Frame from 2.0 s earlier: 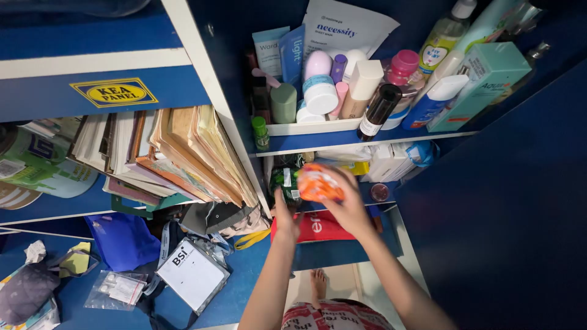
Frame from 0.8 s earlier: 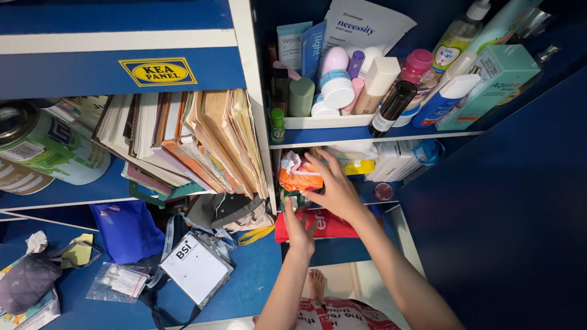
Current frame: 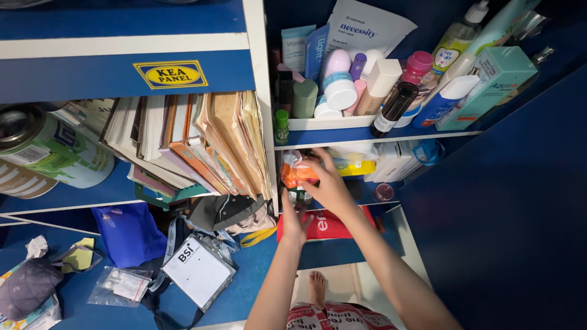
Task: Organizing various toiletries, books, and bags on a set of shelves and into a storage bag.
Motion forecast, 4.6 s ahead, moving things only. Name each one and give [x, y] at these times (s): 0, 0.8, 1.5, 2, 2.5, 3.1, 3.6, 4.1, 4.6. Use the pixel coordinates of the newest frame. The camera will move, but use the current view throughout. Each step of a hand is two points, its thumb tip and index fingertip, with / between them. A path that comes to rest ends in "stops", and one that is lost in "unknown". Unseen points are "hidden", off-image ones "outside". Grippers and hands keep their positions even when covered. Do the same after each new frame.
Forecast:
blue mirrored cabinet door: [504, 211] [504, 211] [583, 259] [549, 268] [422, 172] [404, 135] [402, 122] [385, 122] [387, 134]
left hand: [285, 192]/[293, 191] [281, 214]/[288, 215] [336, 230]/[347, 229] [276, 232]/[287, 228] [235, 223]/[248, 217] [283, 199]/[270, 183] [279, 197]/[271, 183] [275, 197]/[266, 182] [281, 190]/[267, 183]
right hand: [303, 183]/[301, 165] [309, 201]/[321, 169] outside outside [298, 235]/[298, 227] [287, 180]/[283, 165] [286, 178]/[284, 165] [286, 188]/[293, 173] [285, 179]/[292, 164]

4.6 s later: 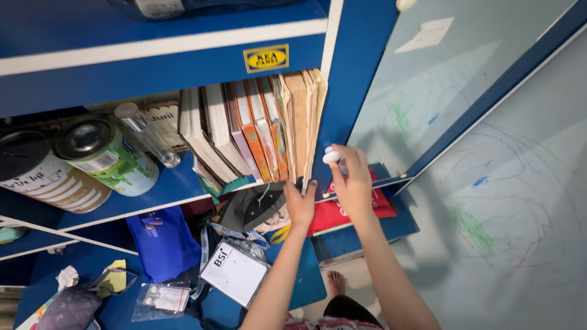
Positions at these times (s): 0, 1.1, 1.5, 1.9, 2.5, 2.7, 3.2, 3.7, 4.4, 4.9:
orange and pink plastic packet: hidden [340, 173] [337, 169] [348, 175] [352, 247] [332, 265] [302, 257] [274, 249] stops
dark green plastic packet: hidden hidden hidden [319, 170] [329, 193] [329, 220] [304, 231] [370, 254] [421, 203] [428, 134]
blue mirrored cabinet door: [436, 96] [525, 184] stops
left hand: [314, 182]/[298, 179] [314, 175]/[323, 172] [312, 174]/[322, 172] [331, 181]/[309, 176] [331, 212]/[316, 196] [321, 242]/[308, 219] [307, 253]/[293, 233] [363, 242]/[361, 237] [396, 216]/[382, 190] [398, 149]/[387, 137]
right hand: [333, 162]/[338, 147] [341, 254]/[330, 253] [398, 231]/[396, 223] [342, 172]/[354, 162] [348, 244]/[348, 229] [322, 260]/[326, 238] [319, 247]/[330, 220] [379, 248]/[387, 208] [427, 202]/[425, 189] [435, 133]/[454, 133]

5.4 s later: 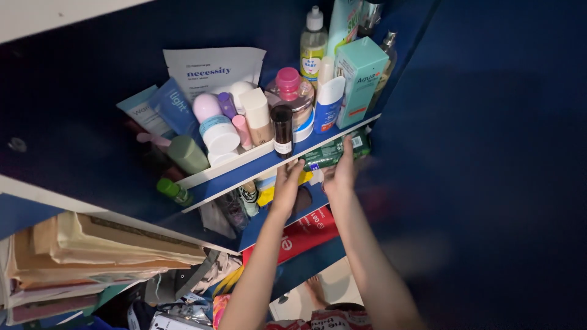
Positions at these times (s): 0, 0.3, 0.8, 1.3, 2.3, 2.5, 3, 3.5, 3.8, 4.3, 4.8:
orange and pink plastic packet: [221, 309] [221, 309] [221, 309] [221, 309] [221, 309] [221, 309] [221, 309] [221, 309] [221, 309] [221, 309] [236, 305]
dark green plastic packet: [336, 151] [350, 141] [341, 141] hidden hidden hidden hidden [313, 153] [334, 137] stops
left hand: [301, 162]/[295, 150] [303, 161]/[291, 151] [318, 154]/[310, 147] [317, 149]/[310, 148] [320, 155]/[312, 138] [312, 145]/[307, 137] [318, 153]/[307, 151] [318, 171]/[295, 148] [318, 174]/[292, 153] [257, 256]/[259, 244] [244, 306]/[228, 294]
right hand: [348, 137]/[342, 133] [349, 117]/[351, 114] [354, 130]/[347, 130] [324, 126]/[331, 108] [323, 132]/[332, 113] [314, 130]/[318, 111] [307, 135]/[323, 108] [317, 135]/[327, 114] [326, 154]/[335, 140] [273, 290]/[271, 280] [248, 326]/[246, 285]

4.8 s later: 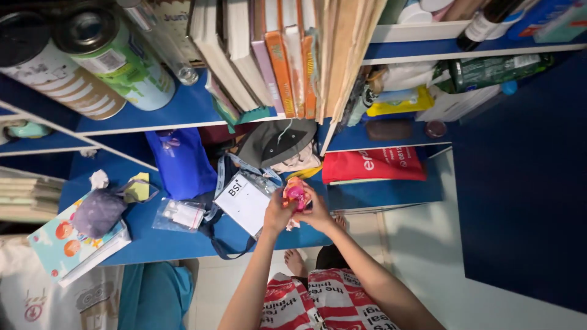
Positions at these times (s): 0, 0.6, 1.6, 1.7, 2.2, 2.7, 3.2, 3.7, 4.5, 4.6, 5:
orange and pink plastic packet: [295, 197] [518, 96] [513, 46] [512, 48] [498, 64] [498, 64] [505, 56] hidden hidden hidden hidden
blue mirrored cabinet door: [523, 183] [523, 183] [523, 183] [523, 183] [523, 183] [523, 183] [523, 183] [523, 183] [523, 183] [523, 183] outside
left hand: [295, 203]/[282, 188] [445, 109]/[444, 85] [477, 68]/[478, 43] [478, 69]/[480, 35] [464, 87]/[469, 63] [394, 132]/[397, 125] [483, 79]/[493, 45] [473, 67]/[476, 56] [415, 106]/[422, 98] [398, 108]/[406, 99] [352, 128]/[357, 119]
right hand: [294, 220]/[303, 186] [474, 109]/[524, 93] [509, 24]/[554, 9] [506, 27]/[562, 11] [492, 95]/[520, 87] [508, 89]/[534, 76] [506, 36]/[536, 21] [505, 30]/[540, 31] [528, 134]/[552, 127] outside outside

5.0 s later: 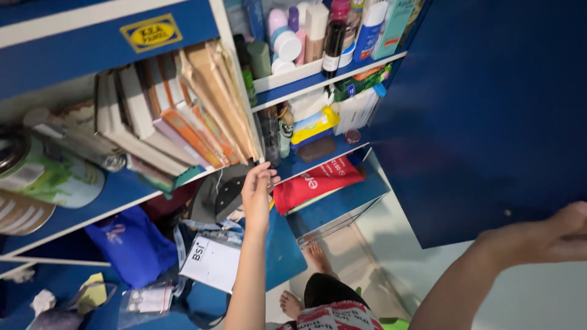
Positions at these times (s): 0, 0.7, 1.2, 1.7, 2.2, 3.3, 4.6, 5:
blue mirrored cabinet door: [491, 119] [378, 93] [372, 65] [331, 137] stops
cream cloth bag with printed logo: [253, 199] [253, 199] [253, 199] [253, 199] [253, 199] [257, 202] [239, 209] [215, 257]
pale pink strap: hidden hidden hidden hidden hidden hidden [200, 203] [168, 268]
left hand: [265, 174]/[268, 165] [238, 174]/[241, 164] [243, 179]/[244, 167] [236, 190]/[239, 179] [169, 282]/[170, 275] [176, 305]/[179, 296] [225, 239]/[216, 231] [202, 275]/[190, 266]
right hand: [586, 210]/[586, 206] [312, 179]/[309, 170] [265, 136]/[260, 124] [276, 159]/[281, 142] [254, 220]/[251, 209] [260, 211]/[255, 209] [248, 184]/[247, 186] [214, 253]/[211, 251]

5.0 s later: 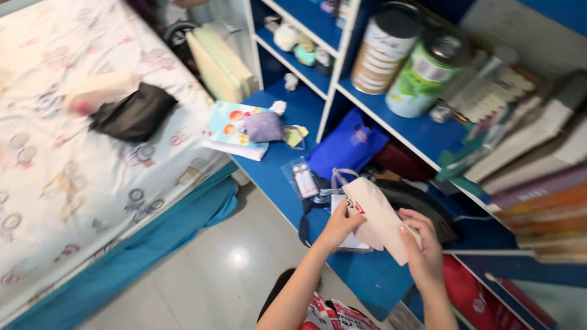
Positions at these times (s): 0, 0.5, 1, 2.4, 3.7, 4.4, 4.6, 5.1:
cream cloth bag with printed logo: [378, 218] [290, 194] [202, 137] [27, 90] hidden hidden hidden hidden
pale pink strap: [344, 175] [325, 176] [310, 176] [323, 185] stops
left hand: [364, 216]/[362, 199] [284, 186]/[291, 184] [196, 148]/[203, 147] [55, 101]/[59, 107] [268, 138]/[274, 142] [285, 120]/[289, 125] [285, 115]/[291, 121] [279, 116]/[283, 120]
right hand: [403, 229]/[401, 224] [306, 227]/[315, 194] [304, 145]/[316, 138] [159, 123]/[163, 119] [301, 184]/[304, 181] [359, 183]/[365, 181] [410, 167]/[423, 172] [416, 145]/[419, 152]

